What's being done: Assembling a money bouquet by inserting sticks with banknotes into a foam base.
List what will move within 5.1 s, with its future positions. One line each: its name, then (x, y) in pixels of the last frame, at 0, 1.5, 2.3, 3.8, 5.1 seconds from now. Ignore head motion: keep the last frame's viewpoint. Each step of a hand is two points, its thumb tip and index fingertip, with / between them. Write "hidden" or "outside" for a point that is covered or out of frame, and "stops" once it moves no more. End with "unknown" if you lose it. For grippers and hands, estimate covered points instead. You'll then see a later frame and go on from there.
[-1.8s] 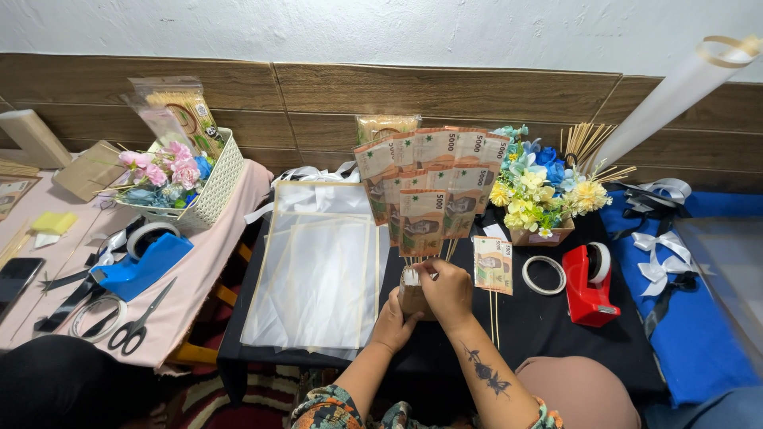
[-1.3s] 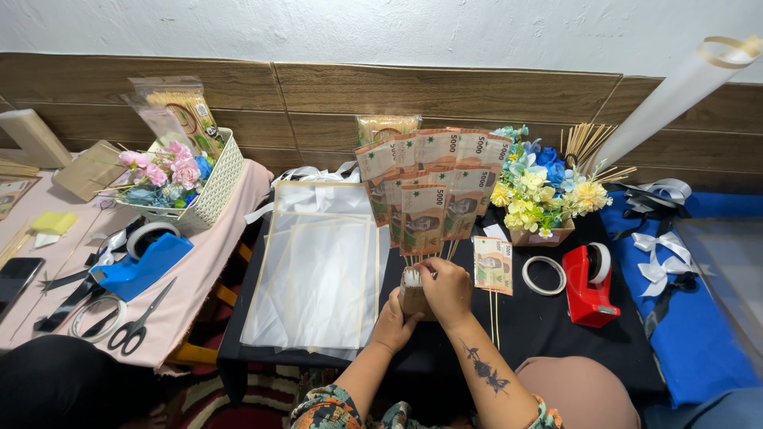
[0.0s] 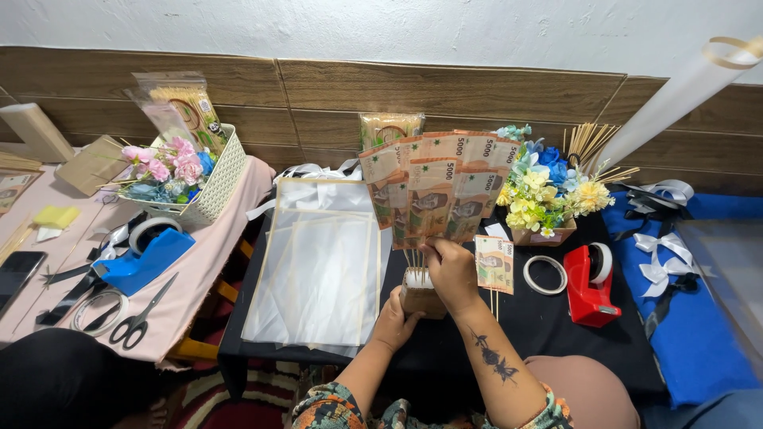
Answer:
banknote on a stick: (430, 200) (426, 219) (423, 236) stops
banknote on a stick: (494, 265) (494, 265) (494, 265) (494, 265) (518, 212)
right hand: (422, 244)/(424, 249) (421, 265)/(425, 268) (421, 279)/(425, 279) (408, 297)/(432, 259) (468, 257)/(470, 254)

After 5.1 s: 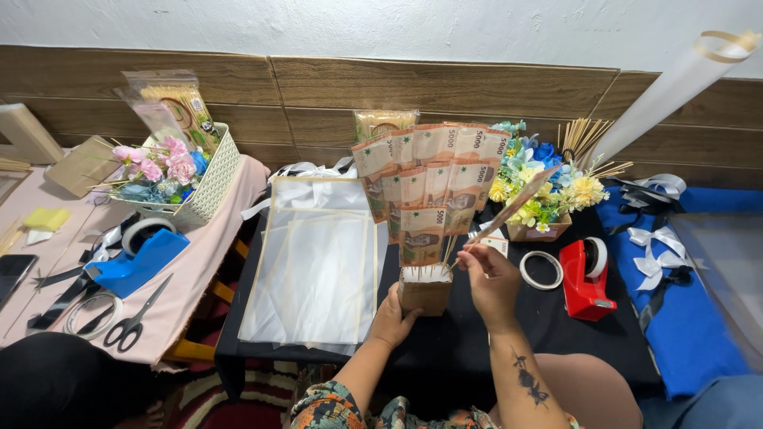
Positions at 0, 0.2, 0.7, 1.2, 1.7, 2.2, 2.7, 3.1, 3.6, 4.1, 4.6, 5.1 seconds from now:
banknote on a stick: (421, 237) (418, 237) (412, 238) (415, 241) (414, 240) (414, 241) (413, 240) (411, 233) (403, 224) (406, 226) stops
banknote on a stick: (513, 207) (463, 214) (447, 216) (454, 219) (451, 232) (452, 231) (446, 239) (443, 234) (433, 224) (438, 226) stops
banknote on a stick: (496, 248) (496, 248) (496, 248) (496, 248) (496, 248) (496, 248) (496, 248) (496, 248) (491, 264) (499, 243) (520, 202) (479, 204)
right hand: (463, 253)/(465, 250) (438, 255)/(439, 254) (429, 261)/(433, 260) (434, 266)/(436, 268) (430, 276)/(433, 275) (432, 270)/(435, 272) (427, 278)/(432, 280) (425, 277)/(433, 273) (483, 308)/(489, 304) (483, 288)/(485, 284) (463, 246)/(469, 243) (446, 249)/(450, 248)

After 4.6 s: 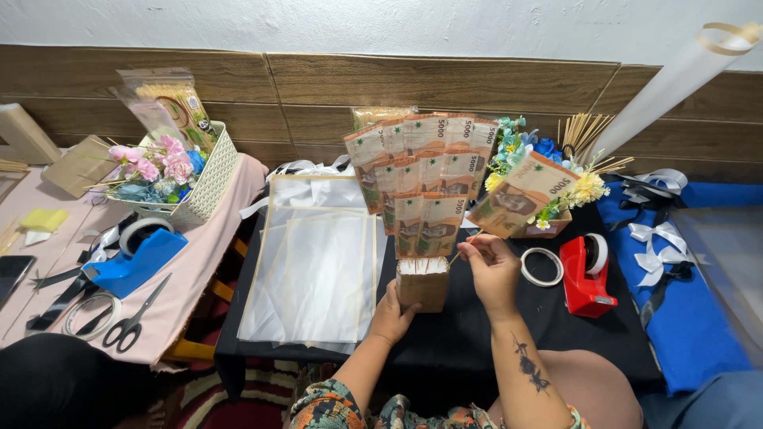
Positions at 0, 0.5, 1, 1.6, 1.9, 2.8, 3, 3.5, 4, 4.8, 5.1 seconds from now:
banknote on a stick: (520, 199) (478, 202) (460, 201) (472, 203) (461, 206) (459, 216) (459, 217) (459, 215) (457, 226) (457, 227) (456, 234)
right hand: (463, 244)/(469, 240) (446, 246)/(450, 245) (442, 248)/(445, 246) (444, 250)/(448, 250) (441, 253)/(444, 253) (441, 266)/(444, 266) (438, 266)/(442, 265) (441, 264)/(443, 266) (439, 274)/(442, 277) (442, 269)/(445, 270) (439, 275)/(442, 276)

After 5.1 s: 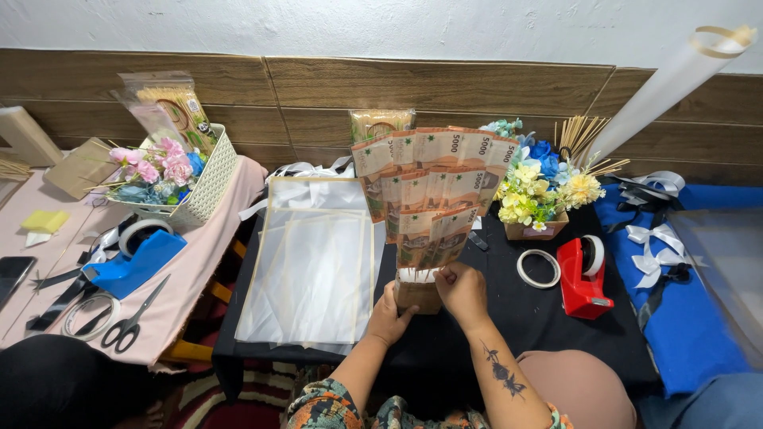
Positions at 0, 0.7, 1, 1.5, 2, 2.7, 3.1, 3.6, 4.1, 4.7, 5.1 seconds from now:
money bouquet with brown-wrapped foam base: (427, 216) (443, 214) (418, 227) (422, 230) (437, 236) (438, 238) (438, 239) (439, 236) (443, 236) (438, 218) (440, 221)
banknote on a stick: (411, 240) (421, 216) (392, 237) (399, 242) (410, 245) (410, 248) (411, 248) (415, 251) (422, 255) (419, 239) (419, 242)
banknote on a stick: (435, 241) (439, 220) (413, 236) (421, 241) (433, 246) (430, 248) (432, 248) (435, 252) (445, 256) (441, 241) (441, 245)
banknote on a stick: (453, 237) (463, 224) (438, 234) (447, 242) (464, 251) (460, 251) (461, 252) (464, 251) (470, 256) (464, 239) (464, 243)
left hand: (418, 307)/(399, 283) (421, 306)/(391, 264) (428, 272)/(387, 232) (433, 270)/(401, 237) (434, 270)/(409, 237) (436, 276)/(415, 241) (438, 278)/(422, 246) (440, 286)/(419, 243) (447, 310)/(423, 261) (445, 286)/(411, 257) (431, 275)/(423, 270)
right hand: (437, 277)/(440, 279) (422, 275)/(438, 257) (420, 296)/(431, 269) (426, 307)/(434, 277) (430, 283)/(440, 259) (432, 282)/(438, 270) (430, 281)/(437, 273) (435, 279)/(442, 268) (439, 287)/(448, 259) (448, 272)/(454, 269) (447, 276)/(453, 274)

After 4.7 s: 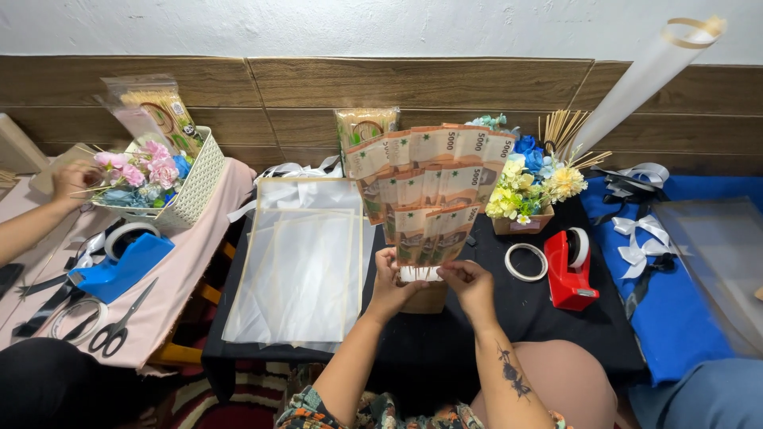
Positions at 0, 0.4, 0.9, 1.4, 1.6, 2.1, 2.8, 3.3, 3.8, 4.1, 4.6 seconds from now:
money bouquet with brown-wrapped foam base: (427, 216) (429, 219) (434, 223) (435, 226) (427, 218) (369, 202) (390, 202) (394, 207) (398, 196) (389, 197) (407, 215)
banknote on a stick: (409, 237) (409, 240) (414, 246) (415, 253) (410, 245) (342, 201) (367, 201) (371, 202) (378, 199) (370, 199) (398, 243)
banknote on a stick: (430, 238) (430, 242) (437, 247) (439, 253) (433, 244) (362, 192) (387, 194) (391, 196) (400, 194) (391, 194) (419, 238)
banknote on a stick: (453, 236) (453, 240) (458, 243) (458, 247) (453, 240) (386, 182) (412, 188) (415, 189) (425, 186) (413, 186) (439, 231)
left hand: (434, 283)/(401, 255) (421, 273)/(413, 268) (419, 277)/(414, 277) (420, 280)/(416, 280) (424, 289)/(415, 276) (383, 255)/(372, 246) (410, 265)/(374, 239) (416, 270)/(376, 240) (427, 284)/(403, 246) (416, 277)/(396, 250) (431, 300)/(405, 270)
right hand: (438, 269)/(445, 266) (437, 273)/(443, 271) (440, 277)/(444, 275) (439, 281)/(444, 280) (442, 272)/(446, 270) (423, 299)/(421, 285) (426, 300)/(418, 286) (427, 304)/(415, 288) (430, 302)/(419, 285) (424, 302)/(420, 307) (427, 270)/(430, 266)

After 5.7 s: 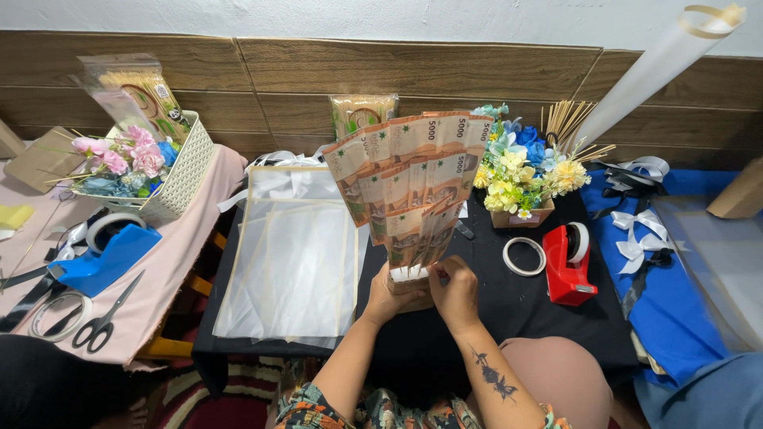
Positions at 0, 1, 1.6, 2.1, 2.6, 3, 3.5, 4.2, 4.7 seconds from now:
money bouquet with brown-wrapped foam base: (410, 210) (408, 208) (406, 206) (407, 206) (410, 209) (408, 208) (413, 209) (432, 219) (431, 218)
banknote on a stick: (444, 231) (441, 230) (437, 229) (438, 227) (441, 230) (439, 231) (438, 229) (463, 241) (458, 228)
left hand: (430, 294)/(402, 256) (427, 291)/(404, 255) (426, 291)/(404, 258) (425, 290)/(402, 258) (424, 294)/(406, 260) (425, 293)/(406, 260) (424, 300)/(409, 263) (435, 312)/(420, 270) (432, 310)/(420, 271)
right hand: (431, 270)/(434, 272) (416, 274)/(423, 277) (418, 269)/(420, 272) (408, 277)/(412, 278) (410, 274)/(412, 277) (408, 272)/(410, 276) (424, 263)/(444, 264) (431, 253)/(471, 237) (408, 272)/(426, 233)

